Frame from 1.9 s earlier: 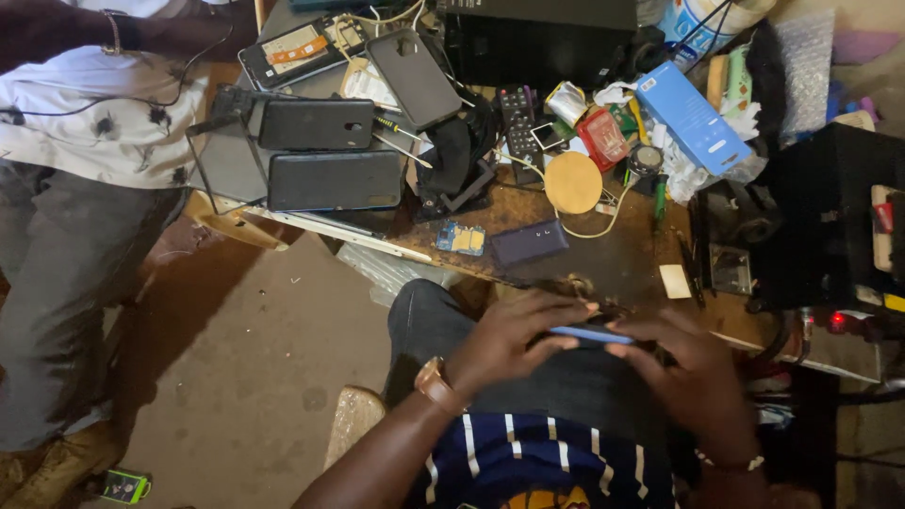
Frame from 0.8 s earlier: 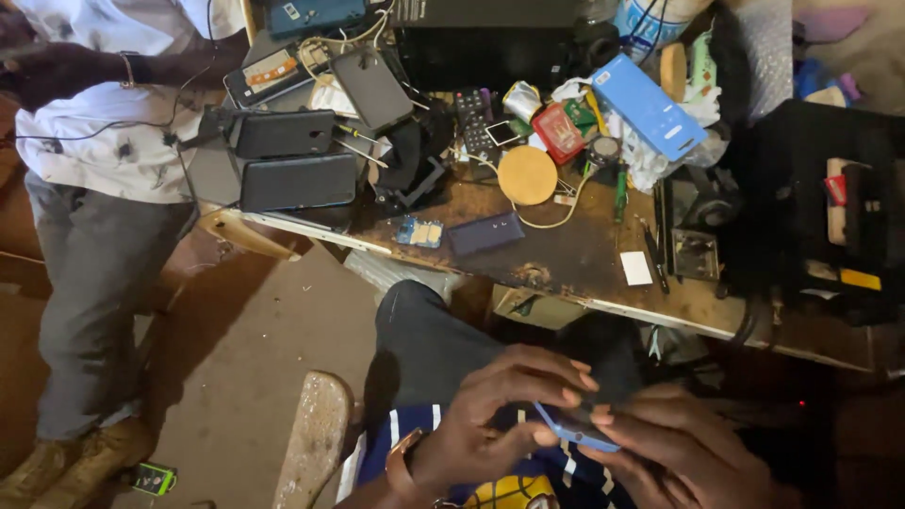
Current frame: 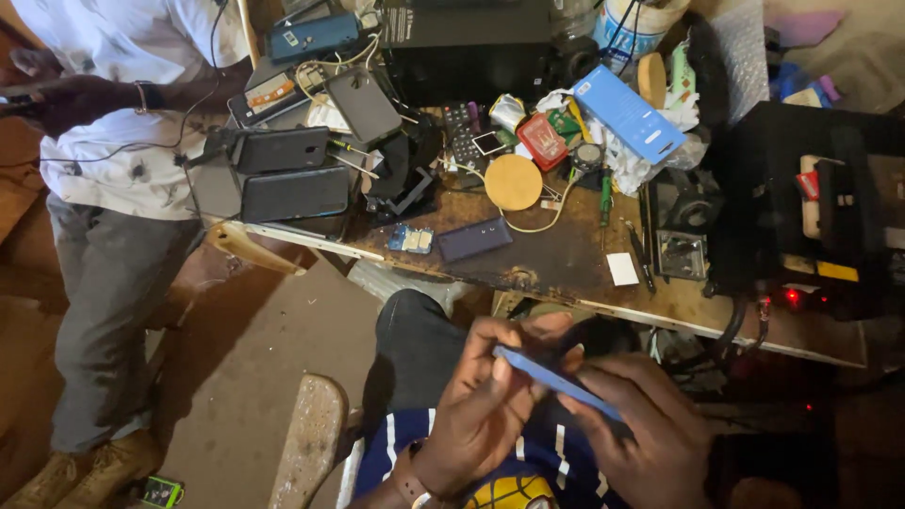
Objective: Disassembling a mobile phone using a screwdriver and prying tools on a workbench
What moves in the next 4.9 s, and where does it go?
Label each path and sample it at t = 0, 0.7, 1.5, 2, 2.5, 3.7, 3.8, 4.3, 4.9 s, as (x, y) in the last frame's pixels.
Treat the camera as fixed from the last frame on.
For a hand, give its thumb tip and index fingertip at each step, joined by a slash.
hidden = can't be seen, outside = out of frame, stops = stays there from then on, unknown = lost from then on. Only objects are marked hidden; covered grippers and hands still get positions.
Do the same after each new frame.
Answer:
small blue mobile phone: (557, 380) (562, 397) (559, 388) (567, 400) (578, 396) (537, 381) (534, 373) (465, 343) (499, 359)
left hand: (506, 359)/(517, 350) (542, 389)/(555, 384) (523, 370)/(534, 358) (535, 385)/(552, 371) (562, 412)/(582, 390) (528, 392)/(545, 382) (533, 398)/(537, 359) (443, 330)/(491, 311) (467, 333)/(526, 326)
right hand: (567, 390)/(570, 377) (578, 410)/(597, 396) (578, 416)/(596, 390) (582, 428)/(602, 401) (614, 373)/(614, 346) (578, 359)/(566, 322) (572, 360)/(564, 317) (612, 294)/(619, 285) (619, 271)/(629, 265)

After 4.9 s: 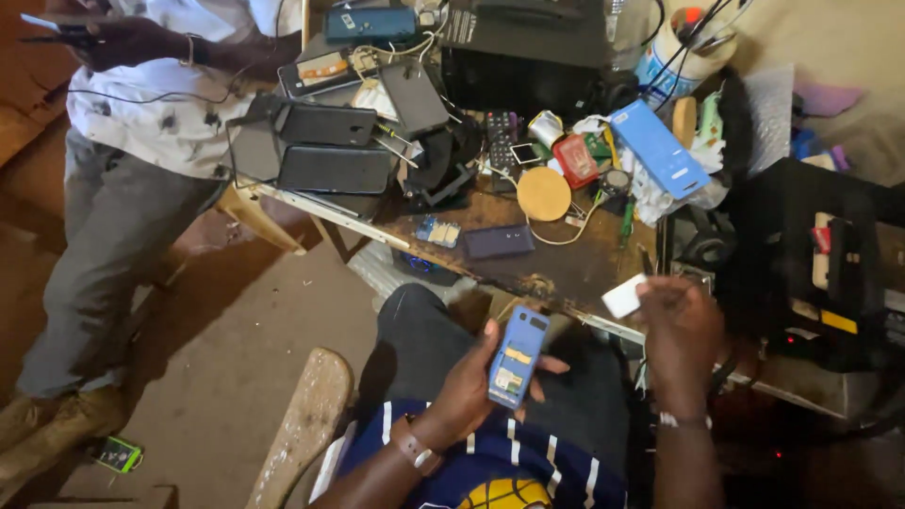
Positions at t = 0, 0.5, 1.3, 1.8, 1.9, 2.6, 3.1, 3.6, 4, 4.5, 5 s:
small blue mobile phone: (518, 356) (538, 372) (543, 360) (570, 367) (593, 375) (615, 441) (592, 405) (560, 360) (556, 357) (566, 351) (567, 355)
white phone battery: (625, 296) (538, 379) (550, 371) (597, 379) (618, 384) (635, 448) (608, 413) (582, 356) (579, 354) (603, 355) (604, 361)
left hand: (492, 326)/(546, 329) (515, 330)/(569, 361) (551, 352)/(564, 331) (579, 359)/(583, 335) (594, 355)/(608, 352) (640, 468)/(646, 442) (620, 435)/(623, 419) (554, 328)/(585, 354) (548, 325)/(583, 349) (552, 328)/(588, 327) (559, 336)/(588, 330)
right hand: (638, 292)/(648, 288) (545, 372)/(534, 359) (626, 441)/(641, 409) (670, 488)/outside (670, 489)/(699, 497) (724, 490)/(713, 444) (650, 437)/(650, 402) (620, 424)/(616, 411) (603, 417)/(605, 414) (608, 418)/(612, 421) (612, 420)/(614, 423)

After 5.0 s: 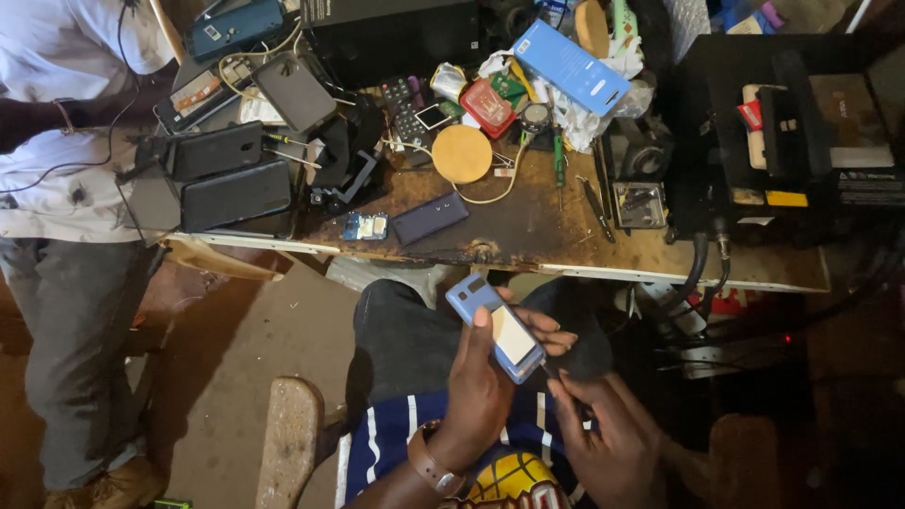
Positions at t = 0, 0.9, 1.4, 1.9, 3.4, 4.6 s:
small blue mobile phone: (496, 328) (502, 334) (505, 329) (494, 332) (541, 353) (584, 331)
white phone battery: (511, 335) (516, 345) (519, 338) (513, 349) (550, 363) hidden
black charging cable: (550, 372) (556, 381) (558, 376) (550, 379) hidden (624, 401)
left hand: (481, 312)/(515, 294) (487, 325)/(522, 302) (491, 321)/(532, 300) (513, 308)/(528, 313) (524, 311)/(575, 326) (597, 334)/(592, 329)
right hand: (555, 384)/(559, 386) (562, 392)/(562, 389) (559, 393)/(569, 383) (554, 388)/(555, 380) (538, 427)/(541, 344) (609, 381)/(585, 318)

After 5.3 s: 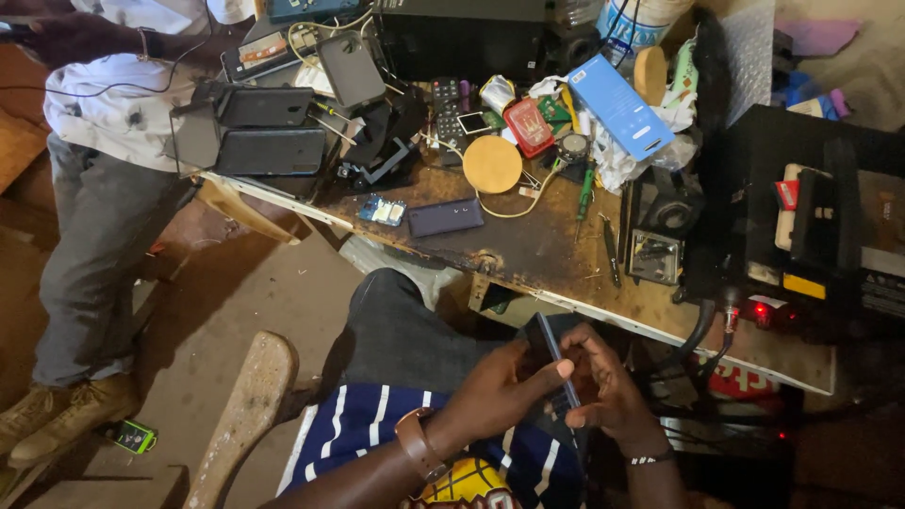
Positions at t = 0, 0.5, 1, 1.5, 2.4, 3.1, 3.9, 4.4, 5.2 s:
small blue mobile phone: (556, 362) (554, 364) (553, 365) (554, 366) (551, 364) (506, 335) (433, 297) (445, 263) (421, 275)
white phone battery: hidden hidden hidden hidden hidden (515, 346) (429, 309) (418, 298) (402, 280)
black charging cable: (577, 441) (576, 442) (576, 443) (575, 445) (574, 444) (536, 383) hidden hidden hidden
left hand: (566, 363)/(562, 364) (569, 364)/(562, 376) (569, 365)/(559, 380) (569, 365)/(558, 379) (566, 362)/(556, 368) (521, 334)/(529, 322) (427, 269)/(471, 291) (440, 269)/(461, 236) (414, 252)/(435, 292)
right hand: (567, 419)/(562, 351) (568, 420)/(563, 354) (567, 420)/(561, 354) (567, 422)/(563, 357) (561, 416)/(562, 352) (534, 384)/(539, 372) (575, 451)/(581, 452) (543, 412)/(561, 386) (430, 287)/(421, 269)

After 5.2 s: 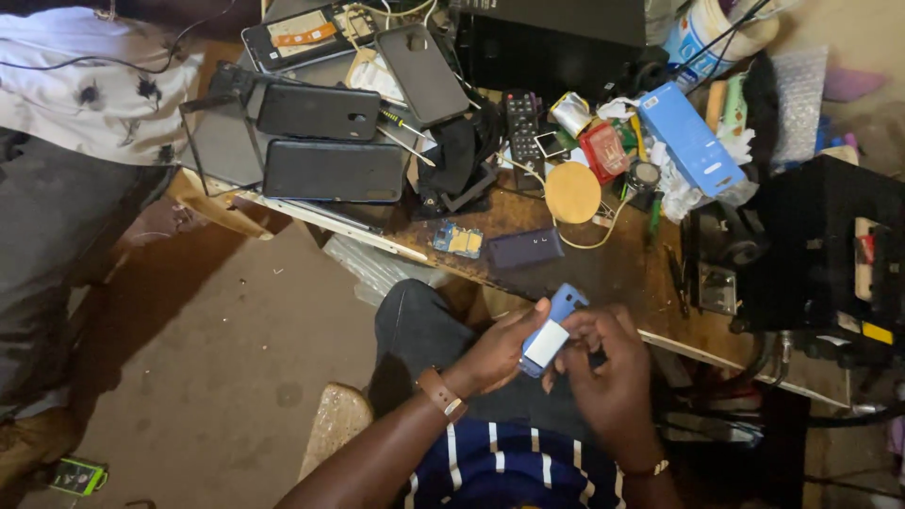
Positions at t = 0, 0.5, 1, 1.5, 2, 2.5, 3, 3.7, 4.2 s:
small blue mobile phone: (552, 329) (505, 277) (458, 239) (560, 340) (534, 325) (535, 324) (533, 321) (531, 320) (531, 312)
white phone battery: (546, 342) (617, 292) (601, 284) stops
green screwdriver: (655, 221) (655, 221) (655, 221) (668, 226) (624, 254) (613, 256) (605, 253) (616, 259) (601, 333)
left hand: (546, 305)/(565, 347) (490, 252)/(529, 269) (434, 216)/(488, 205) (563, 321)/(587, 296) (548, 301)/(564, 287) (548, 297)/(563, 286) (548, 295)/(562, 284) (541, 289)/(558, 280) (522, 283)/(567, 279)
right hand: (576, 349)/(564, 329) (638, 293)/(644, 284) (682, 297)/(683, 285) (654, 239)/(674, 231) (623, 252)/(615, 249) (613, 253)/(601, 244) (610, 253)/(596, 246) (619, 256)/(609, 245) (599, 335)/(586, 323)

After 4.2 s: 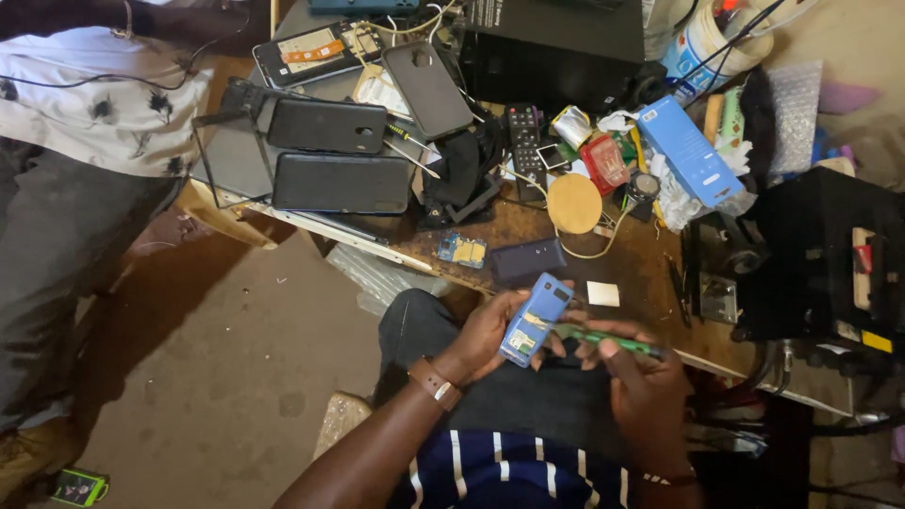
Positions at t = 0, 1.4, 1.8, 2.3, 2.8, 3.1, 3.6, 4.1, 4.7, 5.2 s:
small blue mobile phone: (536, 320) (539, 302) (532, 294) (530, 289) (529, 290) (535, 294) (529, 287) (530, 289) (477, 258) (480, 258)
green screwdriver: (605, 339) (585, 351) (576, 343) (575, 328) (573, 325) (583, 329) (575, 330) (574, 327) (619, 296) (593, 279)
left hand: (528, 291)/(571, 287) (548, 317)/(563, 278) (540, 307)/(541, 261) (536, 301)/(539, 260) (536, 299)/(551, 271) (543, 304)/(558, 280) (537, 300)/(555, 273) (537, 296)/(554, 273) (489, 268)/(488, 227) (485, 268)/(488, 228)
right hand: (604, 341)/(591, 330) (579, 351)/(578, 334) (569, 341)/(568, 300) (574, 330)/(567, 312) (570, 331)/(573, 303) (568, 327)/(582, 311) (565, 336)/(573, 322) (567, 329)/(573, 305) (617, 299)/(611, 284) (597, 289)/(590, 263)

